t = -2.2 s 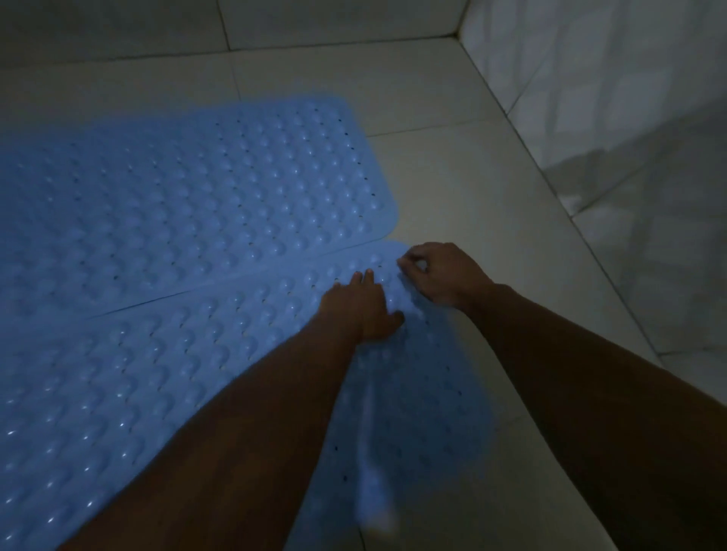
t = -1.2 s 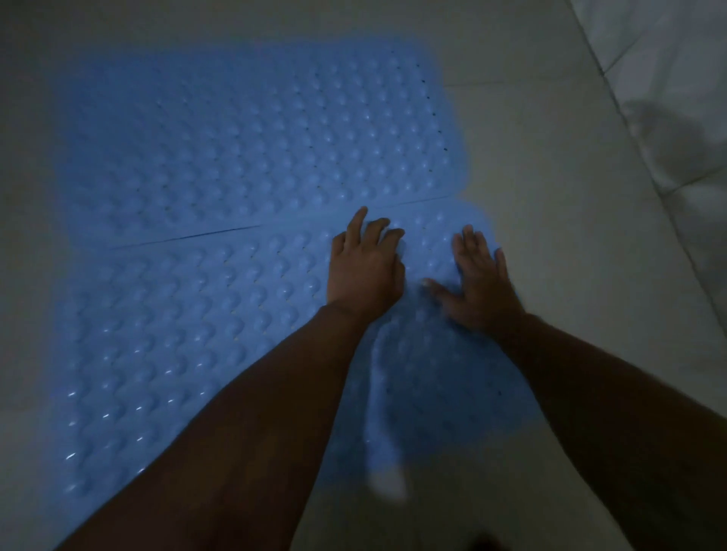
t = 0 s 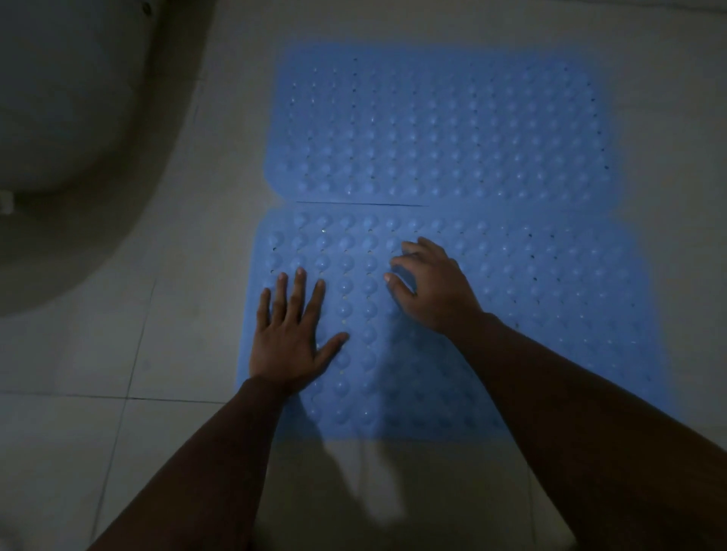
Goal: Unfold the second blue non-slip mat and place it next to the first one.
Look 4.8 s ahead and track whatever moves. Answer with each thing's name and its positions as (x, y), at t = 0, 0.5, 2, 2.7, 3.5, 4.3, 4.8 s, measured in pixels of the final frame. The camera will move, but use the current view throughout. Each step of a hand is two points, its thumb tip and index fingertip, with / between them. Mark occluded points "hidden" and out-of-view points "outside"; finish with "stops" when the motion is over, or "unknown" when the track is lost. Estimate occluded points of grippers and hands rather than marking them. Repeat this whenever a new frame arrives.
left hand: (340, 333)/(315, 282) (344, 331)/(321, 279) (401, 342)/(399, 309) (444, 359)/(419, 305) (394, 305)/(390, 282) (541, 373)/(526, 315) (549, 362)/(529, 316)
right hand: (390, 279)/(394, 267) (372, 277)/(376, 265) (406, 275)/(407, 266) (453, 291)/(450, 286) (409, 352)/(432, 299) (564, 273)/(553, 266) (577, 269)/(573, 248)

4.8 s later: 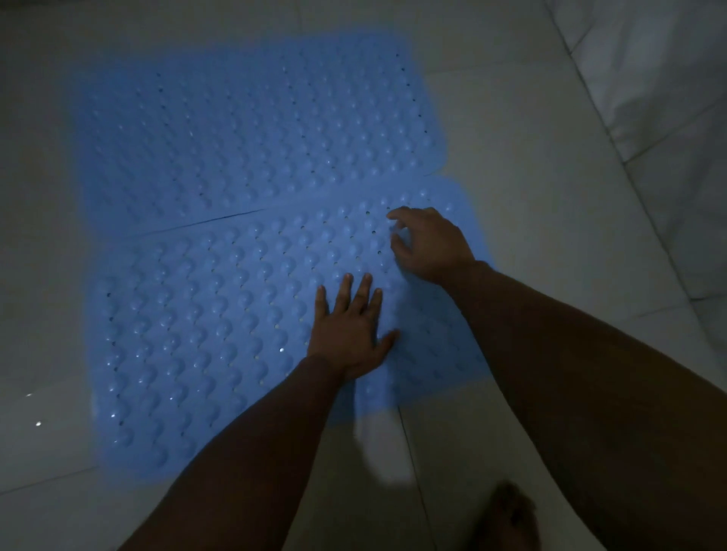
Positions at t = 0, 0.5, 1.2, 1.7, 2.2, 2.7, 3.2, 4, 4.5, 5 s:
left hand: (395, 327)/(378, 288) (362, 293)/(358, 268) (405, 279)/(400, 253) (480, 328)/(451, 274) (439, 287)/(437, 262) (419, 303)/(422, 274) (445, 326)/(440, 298) (428, 315)/(424, 300) (337, 339)/(333, 314) (347, 344)/(344, 316)
right hand: (395, 236)/(393, 216) (375, 313)/(392, 270) (442, 216)/(444, 203) (474, 221)/(471, 226) (455, 306)/(466, 269) (446, 312)/(469, 272) (464, 279)/(465, 263) (449, 281)/(440, 278) (369, 355)/(388, 313) (381, 285)/(390, 286)

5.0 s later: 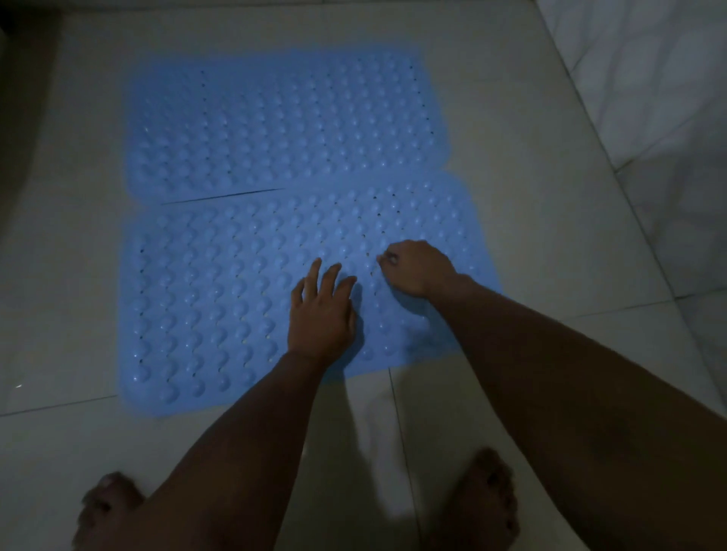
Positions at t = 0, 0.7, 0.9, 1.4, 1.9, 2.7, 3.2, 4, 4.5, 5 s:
left hand: (346, 304)/(346, 282) (369, 327)/(367, 301) (301, 305)/(305, 292) (239, 322)/(243, 303) (246, 323)/(251, 303) (321, 357)/(300, 300) (199, 318)/(204, 303) (211, 332)/(209, 304) (255, 349)/(230, 301) (91, 329)/(99, 311)
right hand: (381, 254)/(389, 260) (380, 257)/(378, 260) (338, 276)/(340, 275) (276, 338)/(304, 296) (264, 314)/(299, 286) (306, 283)/(307, 281) (216, 354)/(234, 315) (214, 275)/(221, 272) (236, 281)/(236, 280) (118, 387)/(143, 333)

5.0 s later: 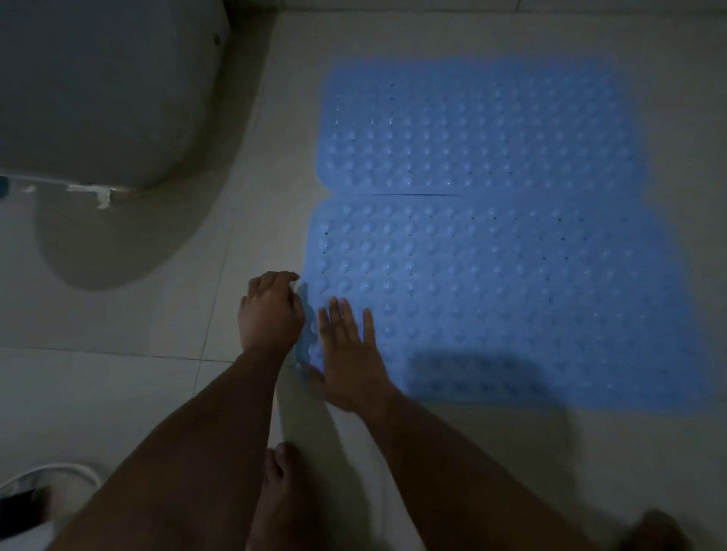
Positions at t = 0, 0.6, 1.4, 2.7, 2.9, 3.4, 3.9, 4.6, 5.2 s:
left hand: (289, 300)/(294, 284) (291, 281)/(295, 266) (369, 270)/(351, 269) (497, 262)/(481, 233) (509, 287)/(487, 243) (508, 255)/(483, 249) (483, 258)/(469, 242) (479, 255)/(462, 240) (455, 257)/(440, 243)
right hand: (305, 359)/(325, 313) (315, 289)/(333, 265) (443, 249)/(442, 247) (528, 218)/(530, 210) (544, 233)/(546, 223) (541, 249)/(554, 228) (525, 278)/(552, 247) (540, 235)/(548, 221) (509, 236)/(516, 230)

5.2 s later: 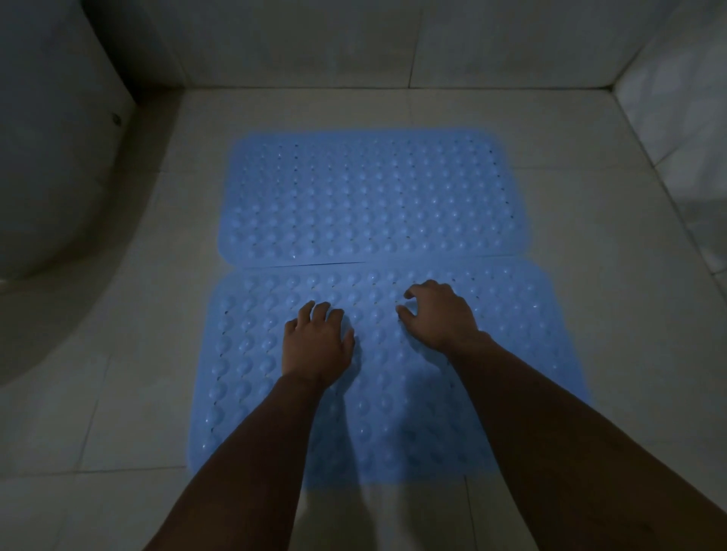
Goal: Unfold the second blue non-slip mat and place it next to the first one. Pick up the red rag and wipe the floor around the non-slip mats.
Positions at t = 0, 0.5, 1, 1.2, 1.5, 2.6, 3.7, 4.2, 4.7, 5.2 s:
left hand: (349, 331)/(339, 315) (348, 322)/(338, 306) (40, 244)/(84, 244) unknown
right hand: (397, 308)/(407, 298) (387, 306)/(397, 296) (417, 314)/(447, 285) unknown

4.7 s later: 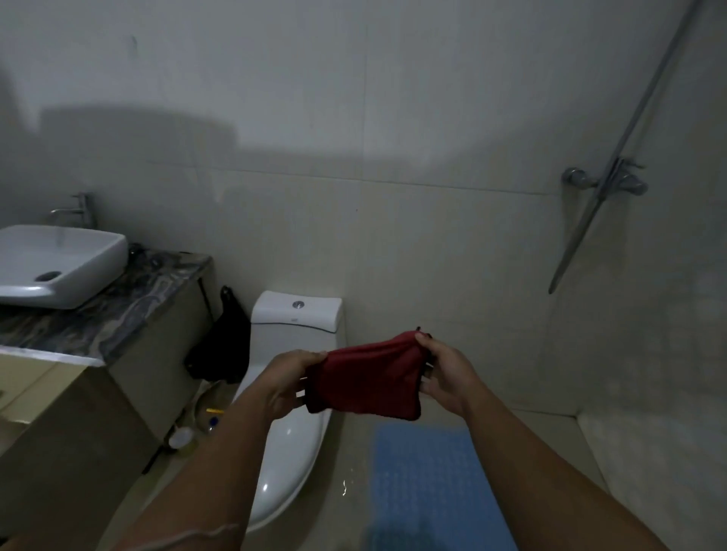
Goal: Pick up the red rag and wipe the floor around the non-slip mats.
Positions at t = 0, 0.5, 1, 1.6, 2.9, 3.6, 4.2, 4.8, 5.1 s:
red rag with black trim: (369, 379) (349, 386) (358, 396) (363, 385) (350, 356) (415, 346) (468, 342) (431, 463) outside
left hand: (327, 356)/(327, 363) (290, 372)/(289, 374) (294, 383)/(305, 377) (288, 354)/(304, 350) (336, 323)/(329, 309) (393, 339)/(394, 332) (449, 315)/(449, 320) (389, 457)/(391, 454) (378, 547)/(370, 542)
right hand: (414, 339)/(406, 342) (406, 339)/(397, 334) (407, 354)/(400, 347) (416, 354)/(421, 344) (360, 322)/(348, 303) (416, 306)/(419, 308) (477, 305)/(471, 309) (433, 434)/(426, 443) (404, 530)/(400, 537)

